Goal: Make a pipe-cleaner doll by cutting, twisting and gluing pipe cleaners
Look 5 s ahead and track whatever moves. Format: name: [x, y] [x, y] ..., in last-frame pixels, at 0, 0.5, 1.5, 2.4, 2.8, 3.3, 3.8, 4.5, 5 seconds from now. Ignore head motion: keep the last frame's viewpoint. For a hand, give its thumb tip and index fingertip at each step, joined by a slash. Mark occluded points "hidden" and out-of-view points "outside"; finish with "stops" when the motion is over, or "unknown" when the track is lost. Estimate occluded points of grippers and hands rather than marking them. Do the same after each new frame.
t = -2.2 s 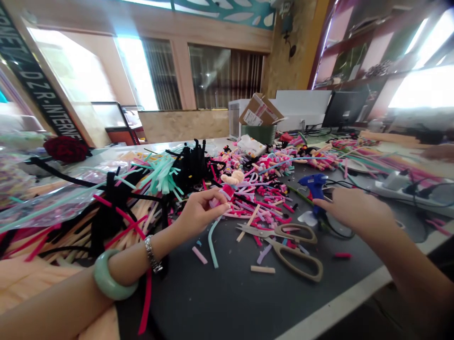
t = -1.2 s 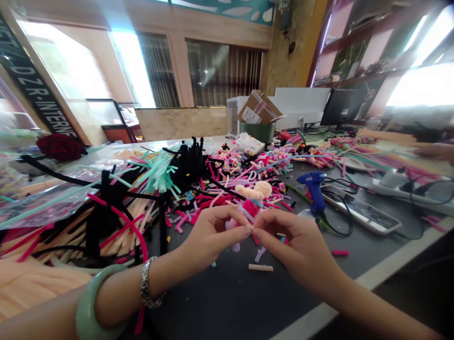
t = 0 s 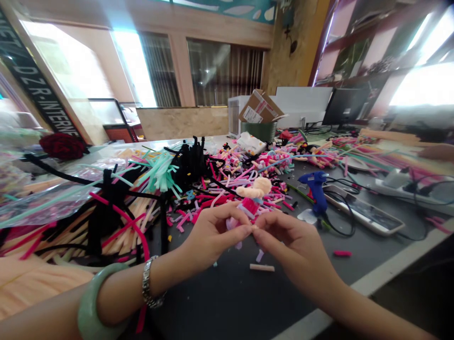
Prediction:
left hand: [252, 228]/[248, 234] [252, 236]/[250, 236] [248, 237]/[251, 240] [245, 233]/[250, 235] stops
right hand: [255, 230]/[255, 235] [278, 212]/[282, 220] [276, 207]/[283, 216] [276, 205]/[282, 217] [276, 202]/[284, 216] [276, 201]/[285, 217] [274, 200]/[280, 215] [275, 200]/[280, 215] [278, 199]/[280, 207]

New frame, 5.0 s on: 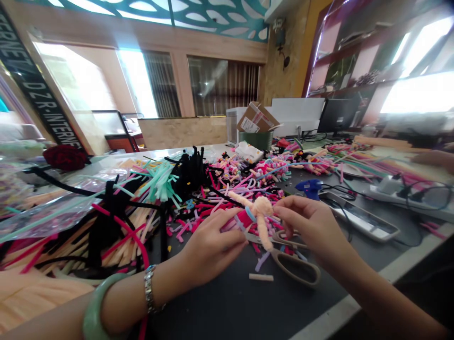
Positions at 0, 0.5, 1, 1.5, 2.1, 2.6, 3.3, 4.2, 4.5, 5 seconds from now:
pipe-cleaner doll with pink outfit: [246, 216] [245, 215] [245, 215] [246, 216] [244, 214] [246, 216] [246, 220] [243, 215] [242, 215] [239, 210]
left hand: [241, 240]/[246, 242] [241, 238]/[244, 241] [241, 239]/[244, 241] [241, 240]/[242, 242] [239, 236]/[239, 239] [240, 237]/[238, 240] [237, 239]/[239, 240] [237, 235]/[237, 237] [237, 235]/[237, 235] [234, 230]/[234, 232]
right hand: [273, 207]/[276, 215] [268, 212]/[272, 222] [268, 210]/[268, 221] [267, 210]/[270, 224] [273, 207]/[275, 217] [286, 197]/[286, 204] [271, 213]/[272, 217] [269, 214]/[270, 221] [270, 218]/[268, 221] [278, 241]/[278, 249]

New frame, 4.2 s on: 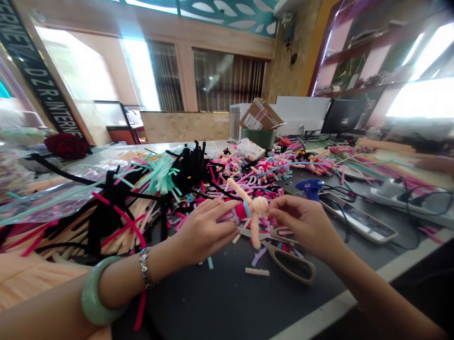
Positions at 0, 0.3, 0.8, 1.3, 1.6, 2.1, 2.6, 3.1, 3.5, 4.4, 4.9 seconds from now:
pipe-cleaner doll with pink outfit: [242, 211] [242, 210] [239, 205] [228, 200] [225, 207] stops
short peach pipe-cleaner piece: [257, 271] [257, 271] [257, 271] [257, 271] [257, 271] [253, 270] [248, 245] [247, 232] stops
left hand: [236, 230]/[235, 231] [235, 229]/[235, 230] [232, 225]/[233, 227] [225, 217]/[229, 220] [224, 224]/[227, 225] [239, 237]/[241, 234] [245, 245]/[243, 253] [242, 232]/[237, 242] [245, 234]/[242, 239] [249, 232]/[248, 233] [244, 236]/[243, 239]
right hand: [268, 211]/[269, 217] [269, 215]/[266, 218] [276, 237]/[276, 245] [269, 233]/[269, 241] [260, 243]/[269, 247] [263, 270]/[263, 275] [255, 243]/[256, 250] [255, 237]/[247, 223] [251, 239]/[245, 239] [255, 240]/[249, 236] [255, 241]/[248, 243]

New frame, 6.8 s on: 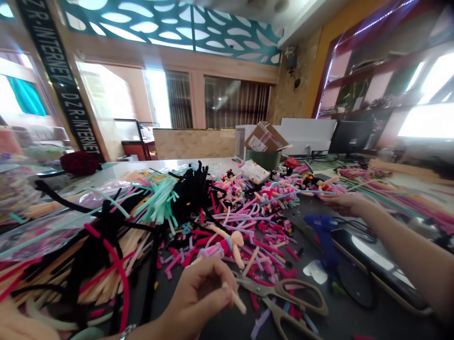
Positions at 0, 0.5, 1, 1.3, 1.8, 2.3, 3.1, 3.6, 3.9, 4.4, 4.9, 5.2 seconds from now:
short peach pipe-cleaner piece: [236, 299] [236, 292] [238, 296] [241, 284] [233, 266] [235, 273] [247, 311] [254, 324] [254, 339] outside outside hidden
long blue pipe cleaner: [309, 193] [312, 189] [315, 186] [300, 175] [282, 277] stops
left hand: [235, 289]/[230, 297] [232, 281]/[230, 289] [236, 285]/[231, 293] [236, 277]/[232, 286] [231, 260]/[229, 263] [230, 265]/[230, 271] [250, 304]/[249, 310] [255, 328]/[251, 322] outside outside outside outside

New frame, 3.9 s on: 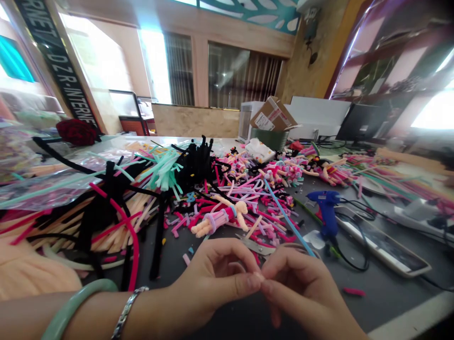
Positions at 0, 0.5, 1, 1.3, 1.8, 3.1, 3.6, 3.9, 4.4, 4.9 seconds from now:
short peach pipe-cleaner piece: [261, 280] [261, 291] [254, 291] hidden hidden hidden [258, 271] stops
left hand: [262, 284]/[256, 281] [260, 299]/[262, 301] [249, 296]/[247, 304] [240, 291]/[243, 298] [256, 284]/[250, 286] [259, 283]/[254, 284] [263, 271]/[256, 274] [260, 275]/[253, 278] [266, 271]/[256, 278] [267, 274]/[253, 277]
right hand: [258, 283]/[264, 286] [259, 292]/[259, 296] [256, 295]/[259, 305] [264, 289]/[261, 310] [260, 288]/[252, 301] [263, 279]/[261, 285] [264, 271]/[264, 279] [262, 275]/[258, 284] [268, 271]/[261, 278] [267, 273]/[258, 281]

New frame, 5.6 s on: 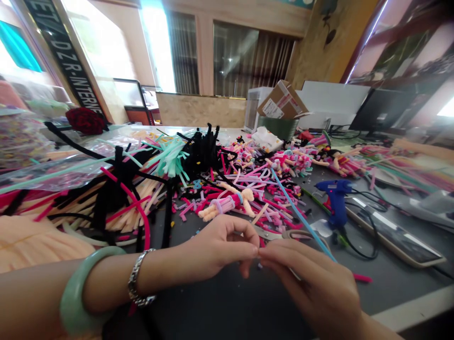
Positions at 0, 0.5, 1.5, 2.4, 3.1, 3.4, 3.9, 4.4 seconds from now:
short peach pipe-cleaner piece: [258, 252] [264, 257] [267, 256] [268, 266] [255, 291] [257, 268] [256, 270] [261, 261]
left hand: [265, 254]/[259, 257] [263, 259]/[259, 263] [271, 257]/[263, 258] [270, 263]/[262, 260] [243, 289]/[248, 295] [253, 267]/[253, 271] [256, 275]/[253, 277] [265, 266]/[259, 264]
right hand: [272, 258]/[261, 258] [273, 257]/[269, 265] [273, 255]/[276, 269] [273, 263]/[274, 275] [253, 280]/[266, 299] [259, 261]/[256, 268] [268, 267]/[256, 273] [279, 265]/[267, 262]

